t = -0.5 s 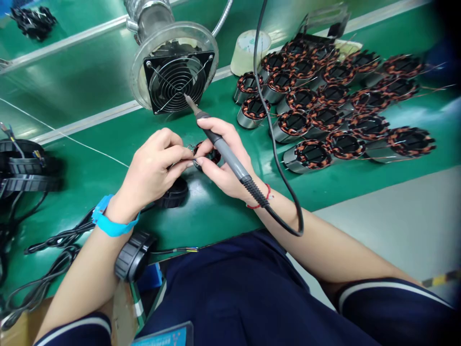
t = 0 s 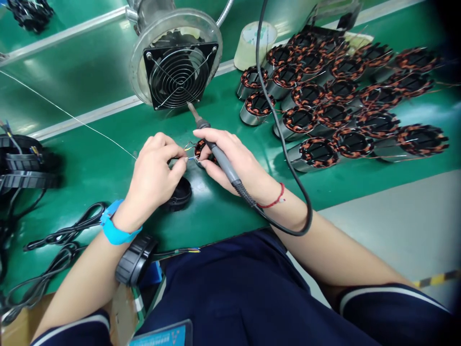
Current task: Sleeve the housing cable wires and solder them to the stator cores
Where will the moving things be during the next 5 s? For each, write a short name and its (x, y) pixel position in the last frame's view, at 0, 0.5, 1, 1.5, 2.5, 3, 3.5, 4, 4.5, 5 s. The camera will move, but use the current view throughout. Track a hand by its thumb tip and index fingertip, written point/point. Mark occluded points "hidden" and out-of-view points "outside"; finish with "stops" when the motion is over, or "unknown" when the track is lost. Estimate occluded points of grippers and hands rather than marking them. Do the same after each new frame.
gray soldering iron: (220, 157) (280, 174) (285, 204) (281, 207) (241, 159) (215, 150) (212, 157) (214, 158) (220, 153) (216, 152)
copper-wound stator core: (205, 153) (209, 153) (209, 153) (209, 153) (208, 153) (203, 153) (201, 158) (201, 158) (202, 158) (201, 162)
thin silver solder wire: (72, 116) (92, 117) (104, 126) (105, 131) (91, 125) (66, 134) (68, 120) (64, 106) (63, 118) (71, 99)
left hand: (182, 157)/(187, 162) (183, 157)/(186, 162) (184, 155)/(185, 160) (185, 155)/(187, 159) (184, 153)/(188, 157) (180, 154)/(181, 148) (190, 154)/(186, 160) (191, 153)/(182, 158) (191, 148)/(185, 155) (200, 146)/(194, 155)
right hand: (203, 161)/(192, 134) (232, 161)/(229, 138) (236, 184)/(240, 174) (230, 187)/(233, 178) (215, 159)/(202, 135) (201, 163)/(189, 133) (204, 165)/(190, 140) (203, 164)/(192, 138) (207, 154)/(196, 131) (205, 145)/(195, 127)

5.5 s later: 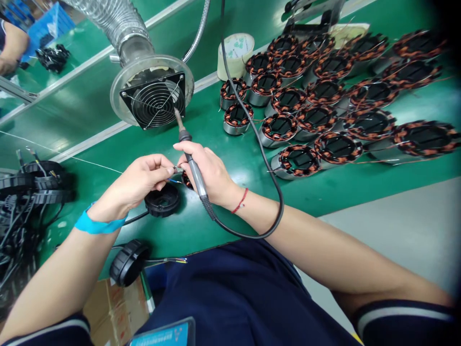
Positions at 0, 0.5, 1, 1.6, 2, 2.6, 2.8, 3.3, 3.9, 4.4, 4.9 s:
gray soldering iron: (194, 169) (195, 168) (194, 171) (186, 175) (185, 173) (186, 165) (182, 167) (188, 163) (430, 212) (233, 187) (193, 184)
copper-wound stator core: (187, 178) (186, 179) (184, 179) (175, 163) (175, 163) (176, 162) (177, 164) (180, 165) (128, 144) stops
black housing with cable: (162, 200) (162, 200) (164, 196) (151, 189) (151, 189) (150, 190) (153, 192) (156, 192) (113, 165) stops
copper-wound stator core: (295, 162) (295, 162) (295, 162) (295, 162) (295, 162) (295, 162) (295, 162) (295, 162) (295, 162) (217, 176) (180, 188)
thin silver solder wire: (65, 156) (68, 169) (73, 153) (52, 158) (56, 158) (50, 160) (50, 158) (47, 148) (54, 171) (59, 189) (35, 171)
left hand: (178, 172)/(171, 175) (174, 177)/(166, 183) (176, 171)/(176, 173) (158, 164)/(151, 170) (166, 168)/(156, 174) (163, 163)/(160, 171) (160, 168)/(161, 179) (161, 167)/(164, 173) (79, 147)/(86, 145) (166, 182)/(169, 190) (165, 189)/(164, 197)
right hand: (183, 165)/(173, 149) (185, 170)/(175, 153) (181, 168)/(172, 152) (178, 172)/(166, 155) (174, 168)/(164, 156) (175, 171)/(165, 148) (175, 173)/(161, 150) (176, 170)/(166, 150) (329, 194)/(332, 163) (223, 188)/(213, 185) (188, 198)/(171, 181)

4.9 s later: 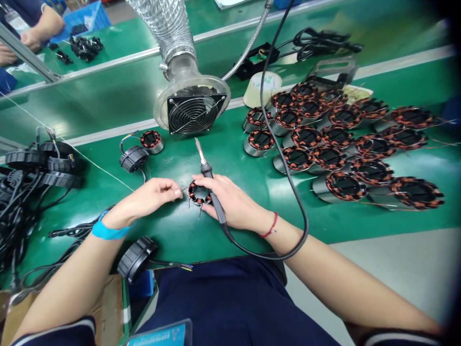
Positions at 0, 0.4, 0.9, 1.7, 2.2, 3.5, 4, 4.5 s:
gray soldering iron: (213, 192) (218, 188) (219, 188) (226, 182) (242, 183) (237, 199) (239, 195) (240, 189)
copper-wound stator core: (200, 193) (206, 189) (210, 187) (214, 180) (214, 182) stops
black housing with cable: (136, 259) (136, 259) (136, 259) (136, 259) (141, 228) (181, 226) (186, 219) (159, 210)
thin silver solder wire: (76, 149) (88, 137) (98, 143) (100, 135) (100, 135) (100, 135) (99, 144) (103, 131)
left hand: (185, 192)/(180, 200) (200, 175)/(193, 185) (203, 176)/(197, 192) (187, 241)/(186, 238) (152, 232)/(155, 239) (190, 208)/(193, 210) (208, 190)/(201, 191) (195, 179)/(192, 185)
right hand: (204, 205)/(193, 185) (203, 203)/(199, 181) (204, 200)/(201, 178) (211, 195)/(208, 169) (219, 190)/(222, 163) (208, 202)/(212, 175) (209, 196)/(219, 169) (219, 180)/(222, 155)

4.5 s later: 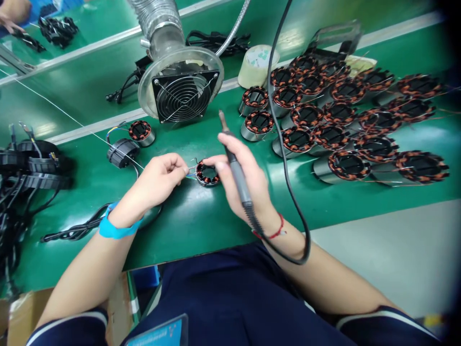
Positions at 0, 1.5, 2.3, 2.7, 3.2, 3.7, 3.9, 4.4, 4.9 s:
gray soldering iron: (238, 177) (278, 205) (221, 168) (214, 175) (215, 173) (220, 172) (214, 170) (269, 215) (276, 220)
thin silver solder wire: (78, 123) (107, 138) (96, 132) (88, 129) (82, 125) (87, 117) (91, 118) (100, 124) (109, 129)
right hand: (215, 169)/(217, 141) (227, 190)/(234, 176) (201, 168)/(194, 144) (198, 174)/(192, 151) (198, 170)/(194, 144) (201, 172)/(196, 146) (199, 168)/(192, 144) (228, 193)/(229, 181) (226, 199)/(230, 188)

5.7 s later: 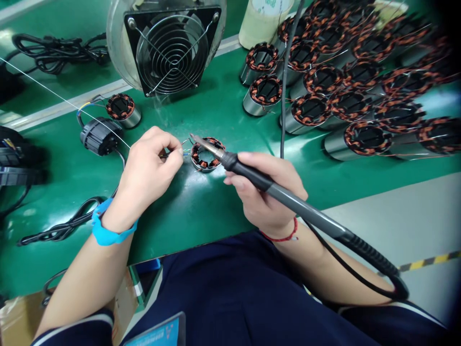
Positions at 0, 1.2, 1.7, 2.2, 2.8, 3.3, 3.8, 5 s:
gray soldering iron: (292, 202) (219, 163) (227, 165) (228, 163) (299, 223) (297, 222) (298, 221) (212, 156)
thin silver solder wire: (68, 103) (45, 73) (40, 78) (70, 101) (91, 115) (93, 117) (92, 117) (43, 92)
left hand: (175, 152)/(182, 158) (179, 151)/(188, 155) (178, 156)/(183, 160) (181, 157)/(186, 159) (184, 156)/(189, 160) (185, 155)/(190, 158) (185, 155)/(190, 158) (173, 160)/(171, 162)
right hand: (228, 181)/(234, 159) (198, 155)/(189, 124) (203, 163)/(194, 131) (205, 156)/(197, 127) (236, 197)/(237, 182) (234, 197)/(237, 182) (238, 193)/(241, 176) (199, 164)/(182, 134)

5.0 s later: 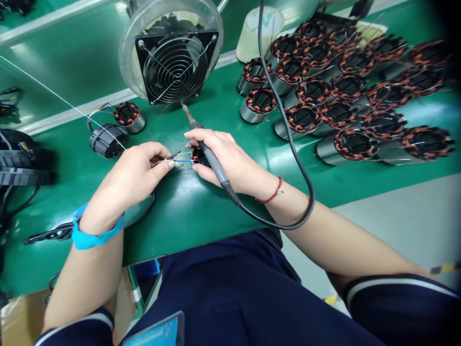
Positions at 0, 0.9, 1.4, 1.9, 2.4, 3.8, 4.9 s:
gray soldering iron: (212, 160) (213, 165) (212, 167) (221, 163) (228, 166) (234, 157) (219, 153)
copper-wound stator core: (201, 156) (203, 162) (203, 162) (205, 164) (206, 163) (139, 140) hidden
black housing with cable: (141, 206) (168, 175) (169, 174) (169, 184) (160, 189) (112, 144) (100, 42)
thin silver solder wire: (65, 101) (53, 88) (36, 89) (54, 96) (37, 94) outside hidden
left hand: (176, 163)/(174, 164) (189, 149)/(183, 158) (175, 163)/(169, 165) (188, 158)/(190, 163) (167, 167)/(175, 168) (128, 129)/(117, 117) unknown
right hand: (200, 166)/(185, 139) (201, 170)/(191, 142) (200, 161)/(188, 146) (206, 155)/(197, 134) (211, 154)/(202, 133) (218, 153)/(211, 126) (210, 143)/(198, 129)

